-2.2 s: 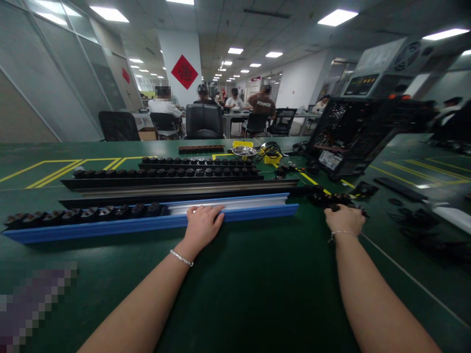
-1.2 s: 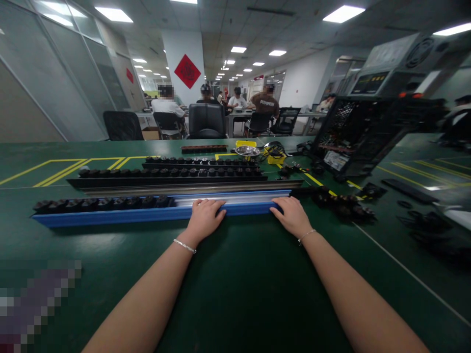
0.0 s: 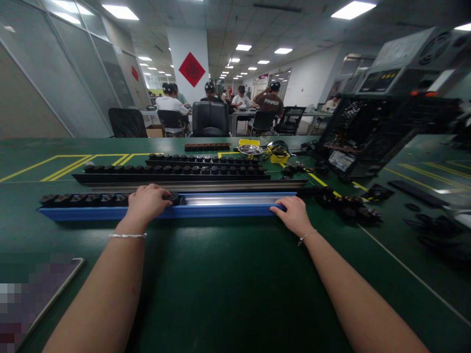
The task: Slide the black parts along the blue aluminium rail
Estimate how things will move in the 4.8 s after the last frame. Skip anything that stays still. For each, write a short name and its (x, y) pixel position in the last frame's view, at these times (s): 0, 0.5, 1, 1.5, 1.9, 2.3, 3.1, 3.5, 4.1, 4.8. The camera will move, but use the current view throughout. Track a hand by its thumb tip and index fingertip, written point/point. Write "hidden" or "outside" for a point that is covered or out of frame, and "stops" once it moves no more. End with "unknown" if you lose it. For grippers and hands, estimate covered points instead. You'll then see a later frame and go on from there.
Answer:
black plastic slider part: (177, 200) (180, 198) (185, 198) (191, 198) (196, 198) (199, 198) (201, 198) (201, 198) (198, 197) (202, 197)
left hand: (170, 200)/(169, 195) (175, 201)/(174, 197) (180, 201)/(181, 197) (186, 201)/(185, 197) (190, 201)/(190, 196) (193, 201)/(194, 196) (196, 201)/(196, 196) (196, 201)/(195, 196) (194, 200)/(194, 196) (198, 200)/(198, 196)

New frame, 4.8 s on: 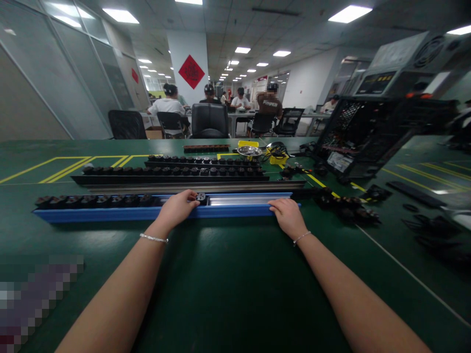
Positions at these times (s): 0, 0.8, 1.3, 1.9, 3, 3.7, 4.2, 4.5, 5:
black plastic slider part: (201, 198) (207, 198) (211, 198) (215, 198) (220, 198) (223, 198) (229, 198) (233, 199) (239, 198)
left hand: (197, 202)/(197, 197) (203, 202)/(202, 196) (205, 203)/(205, 199) (208, 204)/(208, 199) (210, 206)/(217, 202) stops
right hand: (271, 206)/(266, 206) (271, 207)/(267, 205) (271, 206)/(267, 205) (270, 207)/(267, 205) (233, 214)/(225, 204) (238, 212)/(227, 204) (243, 211)/(233, 204) (246, 211)/(236, 204) (252, 211)/(242, 204)

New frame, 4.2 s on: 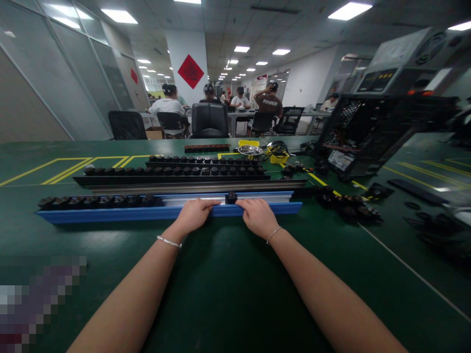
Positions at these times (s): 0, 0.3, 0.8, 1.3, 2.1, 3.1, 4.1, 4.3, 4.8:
black plastic slider part: (231, 197) (234, 198) (240, 198) (243, 197) (248, 197) (255, 197) (263, 196) (266, 196) (270, 197)
right hand: (245, 210)/(235, 203) (248, 210)/(238, 204) (254, 210)/(244, 204) (257, 211)/(247, 204) (260, 209)/(252, 204) (266, 205)/(260, 204) (274, 202)/(267, 203) (277, 201)/(270, 202) (271, 198)/(274, 194)

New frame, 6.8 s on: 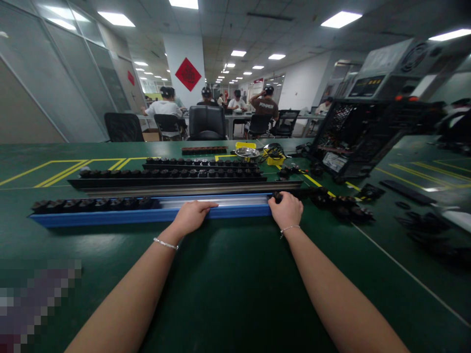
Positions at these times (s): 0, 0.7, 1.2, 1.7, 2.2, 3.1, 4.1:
black plastic slider part: (277, 197) (284, 197) (287, 196) (288, 196) (290, 196) (296, 196) (315, 198)
right hand: (274, 198)/(277, 196) (279, 198)/(284, 195) (282, 198)/(288, 193) (284, 198)/(291, 192) (285, 198)/(292, 192) (291, 198)/(297, 192) (308, 201)/(316, 196)

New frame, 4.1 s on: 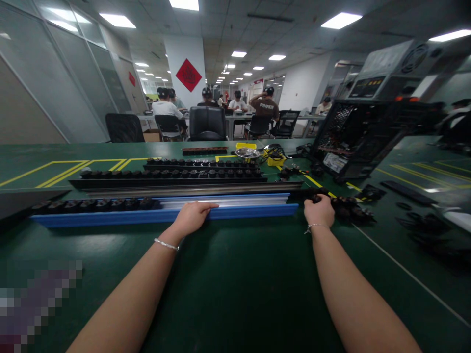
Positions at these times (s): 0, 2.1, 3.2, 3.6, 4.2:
black plastic slider part: (155, 204) hidden (160, 204) (162, 204) (164, 203)
right hand: (309, 202)/(317, 197) (274, 200)/(271, 193) stops

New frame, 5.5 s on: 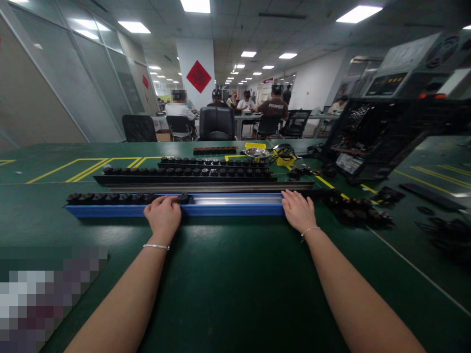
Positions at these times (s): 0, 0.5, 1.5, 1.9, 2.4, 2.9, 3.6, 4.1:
black plastic slider part: (185, 198) (186, 199) (191, 198) (193, 199) (196, 199) (198, 198) (202, 199) (205, 199)
left hand: (173, 202)/(177, 199) (175, 202)/(179, 200) (182, 203)/(184, 200) (183, 203)/(185, 199) (187, 204)/(189, 199) (189, 204)/(191, 200) (192, 205)/(195, 200) (194, 206)/(197, 200)

